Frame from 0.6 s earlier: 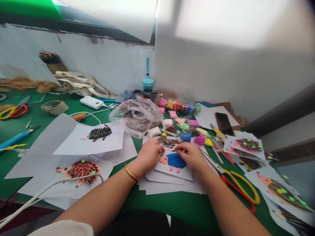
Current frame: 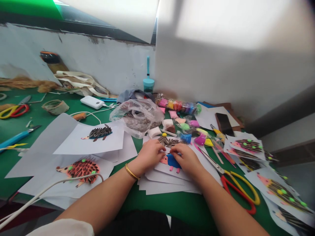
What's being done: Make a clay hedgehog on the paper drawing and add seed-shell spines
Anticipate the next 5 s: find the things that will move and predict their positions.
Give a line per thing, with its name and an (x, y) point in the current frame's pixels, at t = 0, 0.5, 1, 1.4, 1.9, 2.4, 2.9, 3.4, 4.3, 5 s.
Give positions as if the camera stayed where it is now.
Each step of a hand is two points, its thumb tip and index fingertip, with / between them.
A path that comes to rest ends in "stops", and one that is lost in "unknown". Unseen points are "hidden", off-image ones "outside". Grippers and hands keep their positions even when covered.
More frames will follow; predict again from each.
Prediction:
left hand: (164, 154)/(166, 151) (164, 150)/(166, 151) (160, 151)/(162, 153) (161, 152)/(165, 153) (164, 157)/(166, 160) (165, 157)/(166, 159) (163, 156)/(167, 158) (162, 156)/(167, 157) (159, 149)/(164, 149) (158, 146)/(159, 145)
right hand: (172, 152)/(170, 154) (174, 152)/(172, 152) (172, 153)/(171, 154) (173, 153)/(170, 156) (172, 153)/(171, 155) (172, 154)/(170, 156) (172, 154)/(170, 155) (173, 154)/(171, 155) (180, 146)/(177, 148) (180, 150)/(177, 151)

